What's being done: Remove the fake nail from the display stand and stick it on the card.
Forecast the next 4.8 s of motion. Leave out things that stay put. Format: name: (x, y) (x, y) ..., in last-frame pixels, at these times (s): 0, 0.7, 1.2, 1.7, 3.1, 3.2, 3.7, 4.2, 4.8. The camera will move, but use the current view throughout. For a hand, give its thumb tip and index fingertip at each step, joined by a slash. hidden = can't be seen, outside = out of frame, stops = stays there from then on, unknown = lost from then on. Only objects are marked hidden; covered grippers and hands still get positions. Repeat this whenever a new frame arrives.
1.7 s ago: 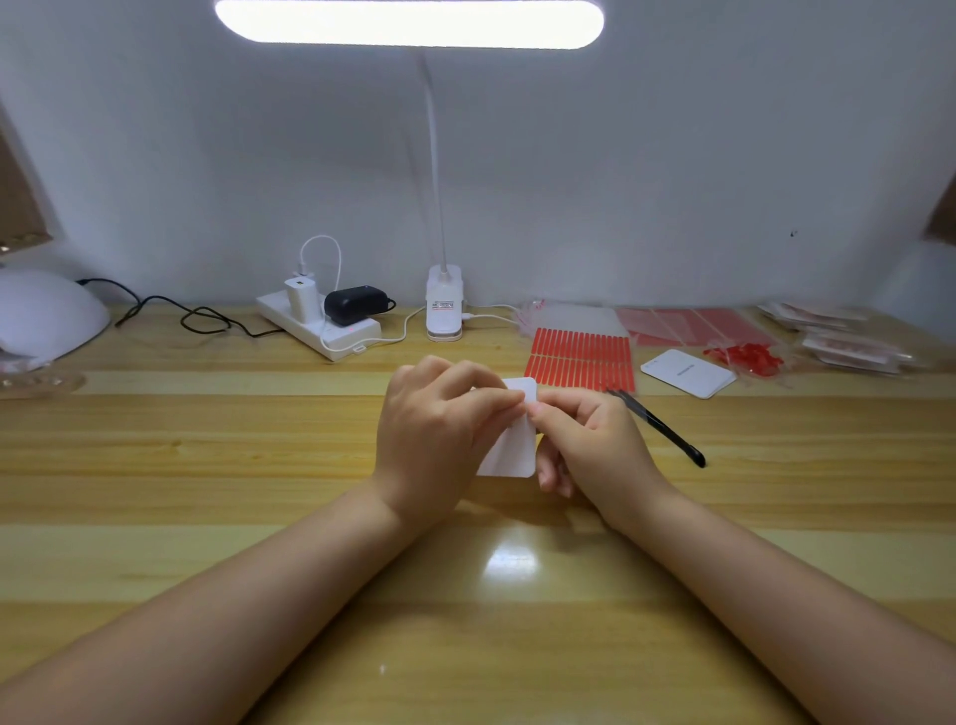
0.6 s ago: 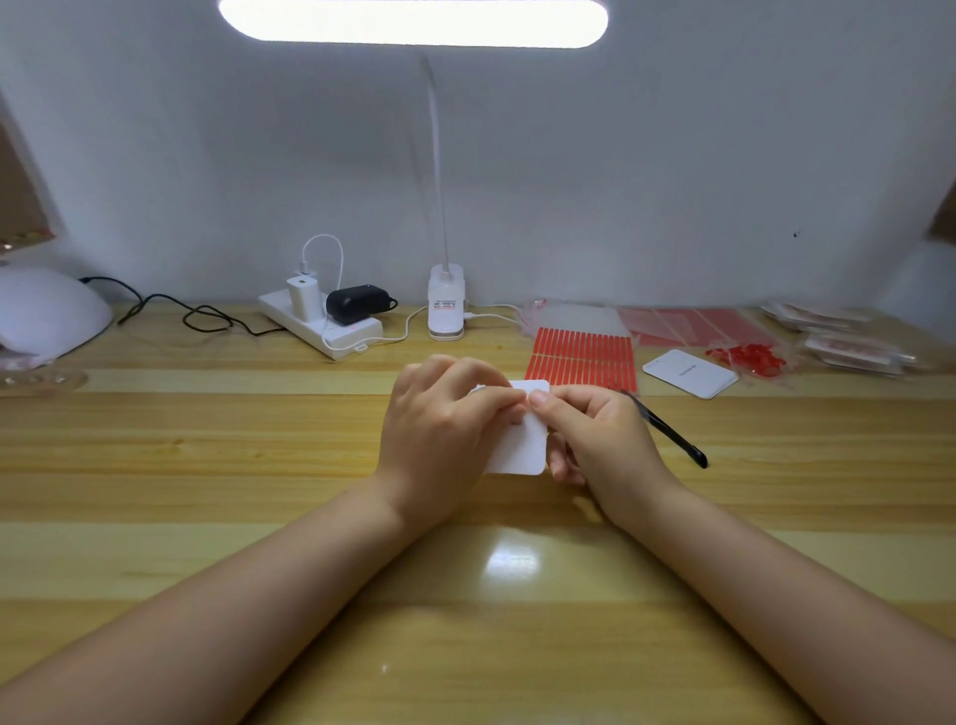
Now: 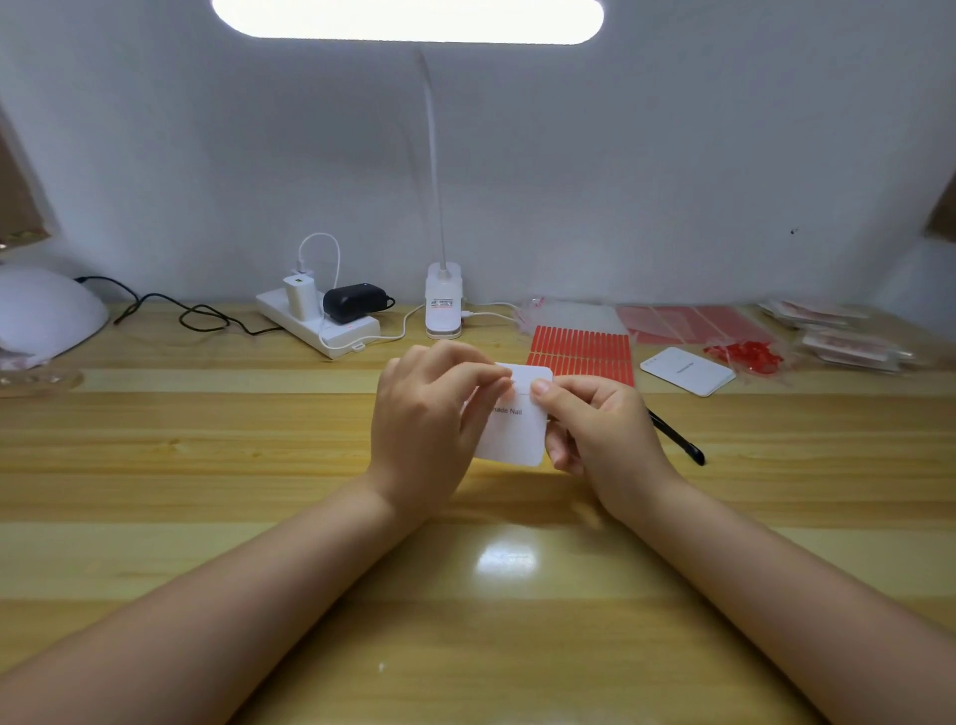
left hand: (500, 371)/(497, 373) (518, 387)/(515, 389) (511, 384)/(511, 377) (511, 380)/(506, 384) (520, 377)/(499, 328) (520, 383)/(505, 345) (517, 391)/(508, 368) (517, 395)/(488, 349) (522, 399)/(506, 351)

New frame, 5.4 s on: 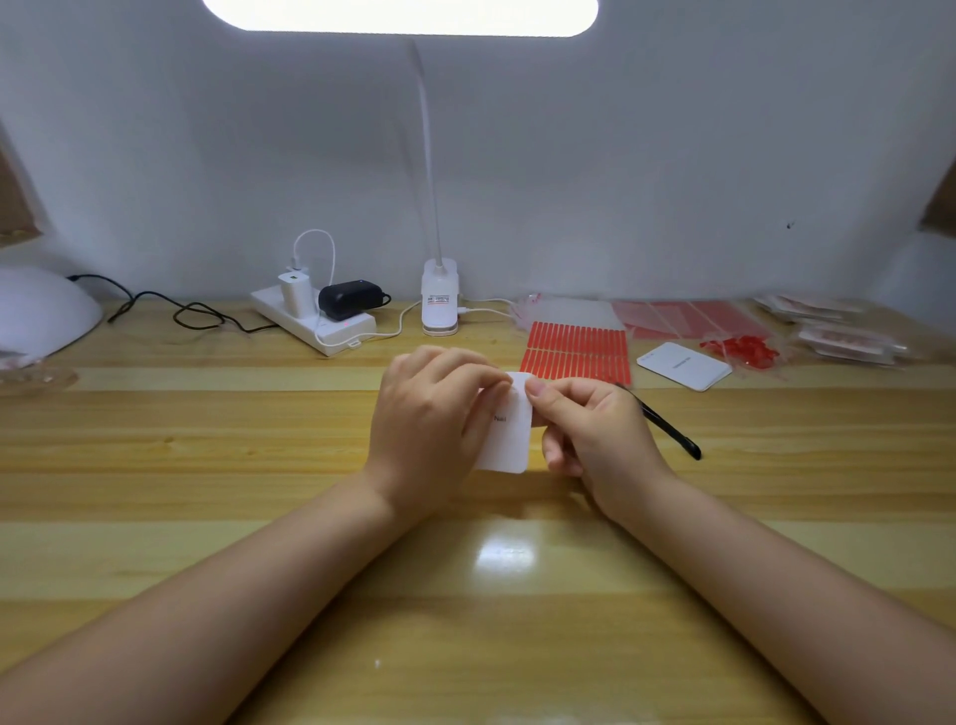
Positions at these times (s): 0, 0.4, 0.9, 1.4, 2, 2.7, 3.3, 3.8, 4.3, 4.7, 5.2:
white card with pink fake nails: (502, 425) (503, 426) (507, 427) (507, 417) (505, 424) (509, 432) (511, 425) (511, 401) stops
left hand: (499, 376)/(493, 384) (503, 384)/(494, 390) (513, 394)/(503, 394) (495, 375)/(501, 362) (507, 381)/(502, 387) (510, 385)/(489, 404) (522, 391)/(517, 384) (495, 366)/(475, 323) (487, 369)/(488, 368) stops
right hand: (525, 380)/(525, 408) (525, 379)/(526, 407) (526, 380)/(526, 406) (533, 370)/(533, 396) (528, 377)/(525, 403) (525, 378)/(523, 403) (534, 373)/(529, 398) (549, 359)/(548, 379) (544, 370)/(544, 394) (541, 375)/(541, 404) (550, 358)/(534, 405)

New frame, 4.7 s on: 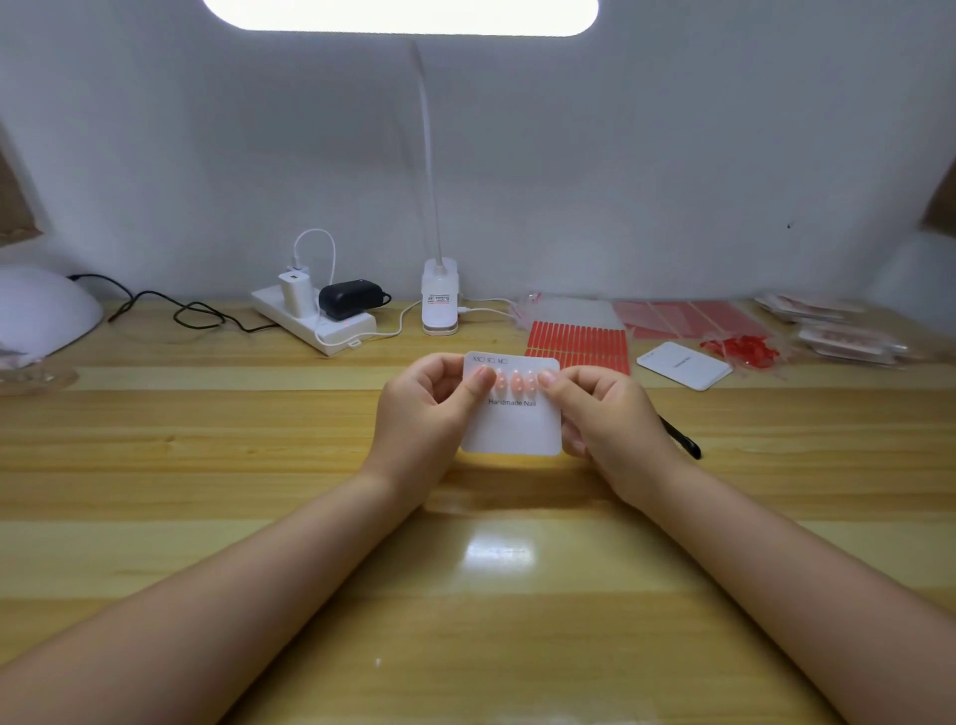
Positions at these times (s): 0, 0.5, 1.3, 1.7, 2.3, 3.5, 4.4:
left hand: (487, 371)/(489, 368) (486, 369)/(489, 365) (489, 367)/(491, 363) (490, 365)/(497, 359) (472, 346)/(498, 358) (486, 355)/(486, 358) (504, 362)/(497, 364)
right hand: (541, 375)/(541, 404) (550, 358)/(534, 404) (552, 365)/(545, 406) (554, 354)/(549, 396) (529, 377)/(523, 398) (520, 385)/(518, 415) (522, 383)/(517, 410)

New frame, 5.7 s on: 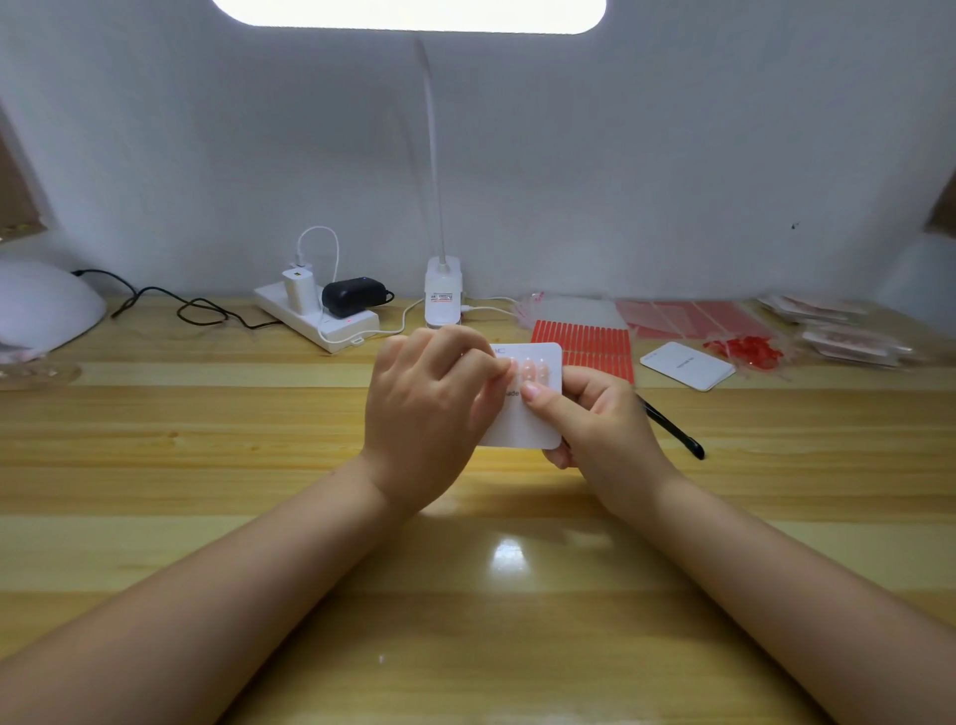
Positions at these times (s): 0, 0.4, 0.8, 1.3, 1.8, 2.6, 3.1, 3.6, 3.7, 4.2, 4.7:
white card with pink fake nails: (514, 398) (516, 398) (522, 388) (538, 411) (535, 411) (521, 395) (531, 402) (531, 409) (529, 409) (522, 406) (519, 409)
left hand: (502, 356)/(487, 366) (508, 361)/(498, 367) (488, 338)/(476, 289) (500, 355)/(509, 346) (495, 355)/(505, 344) (472, 347)/(483, 338) (485, 355)/(495, 347) (487, 358)/(496, 349) (487, 358)/(496, 349) (478, 356)/(489, 348) (477, 357)/(487, 350)
right hand: (525, 383)/(518, 409) (528, 382)/(518, 409) (537, 379)/(524, 396) (533, 383)/(514, 380) (528, 383)/(510, 384) (552, 365)/(524, 392) (552, 371)/(530, 394) (550, 361)/(534, 397) (554, 364)/(537, 405) (556, 361)/(558, 403) (555, 366)/(544, 403)

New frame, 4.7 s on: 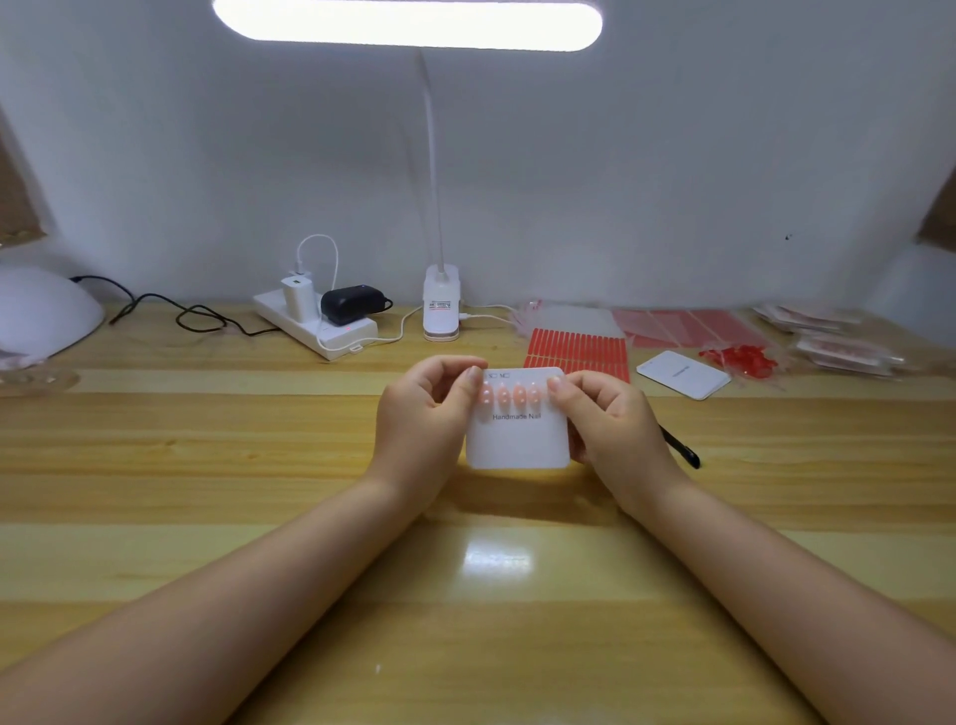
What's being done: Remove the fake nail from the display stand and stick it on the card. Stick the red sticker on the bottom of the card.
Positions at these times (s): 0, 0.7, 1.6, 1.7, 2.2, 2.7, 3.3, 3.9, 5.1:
white card with pink fake nails: (517, 419) (509, 403) (521, 479) stops
wooden nail display stand: hidden hidden (530, 418) (531, 418) (543, 402) (887, 354) outside outside hidden
left hand: (475, 366)/(485, 360) (471, 369)/(476, 354) (491, 418)/(474, 366) (490, 415)/(475, 362) (485, 387)/(483, 326) (625, 338)/(627, 311) (711, 417)/(719, 389) (711, 415)/(721, 393) (481, 389)/(490, 384)
right hand: (553, 375)/(542, 412) (550, 405)/(552, 414) (574, 404)/(594, 388) (559, 414)/(584, 386) (564, 426)/(596, 411) (874, 359)/(928, 388) outside outside (545, 397)/(552, 381)

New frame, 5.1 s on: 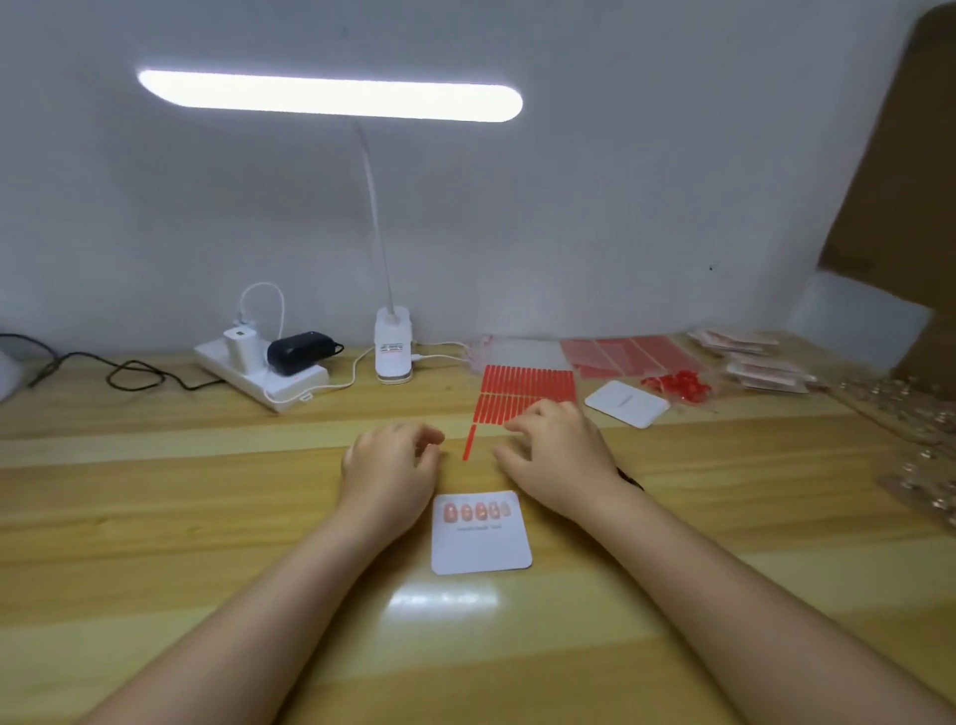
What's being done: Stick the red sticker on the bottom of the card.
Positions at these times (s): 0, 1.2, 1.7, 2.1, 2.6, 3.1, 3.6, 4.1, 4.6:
white card with pink fake nails: (480, 531) (480, 531) (480, 531) (480, 531) (480, 531) (480, 531) (474, 527) (478, 520) (485, 507)
sheet of red sticker strips: (524, 393) (466, 417) (459, 417) (461, 418) (471, 411) (483, 413) stops
single red sticker strip: (469, 442) (431, 462) (442, 455) (440, 447) (436, 419) (450, 422) (460, 422) (453, 450) (453, 433)
left hand: (434, 435)/(443, 428) (461, 462)/(436, 416) (437, 430)/(433, 405) (430, 420)/(436, 411) (418, 393)/(420, 382) (425, 403)/(426, 392) (429, 420)/(429, 399) (441, 439)/(429, 418) (436, 424)/(418, 408)
right hand: (497, 439)/(504, 421) (481, 463)/(474, 442) (484, 451)/(478, 424) (488, 446)/(482, 421) (489, 434)/(488, 418) (480, 432)/(477, 429) (481, 555)/(498, 483) (485, 559)/(501, 481) (495, 551)/(492, 440)

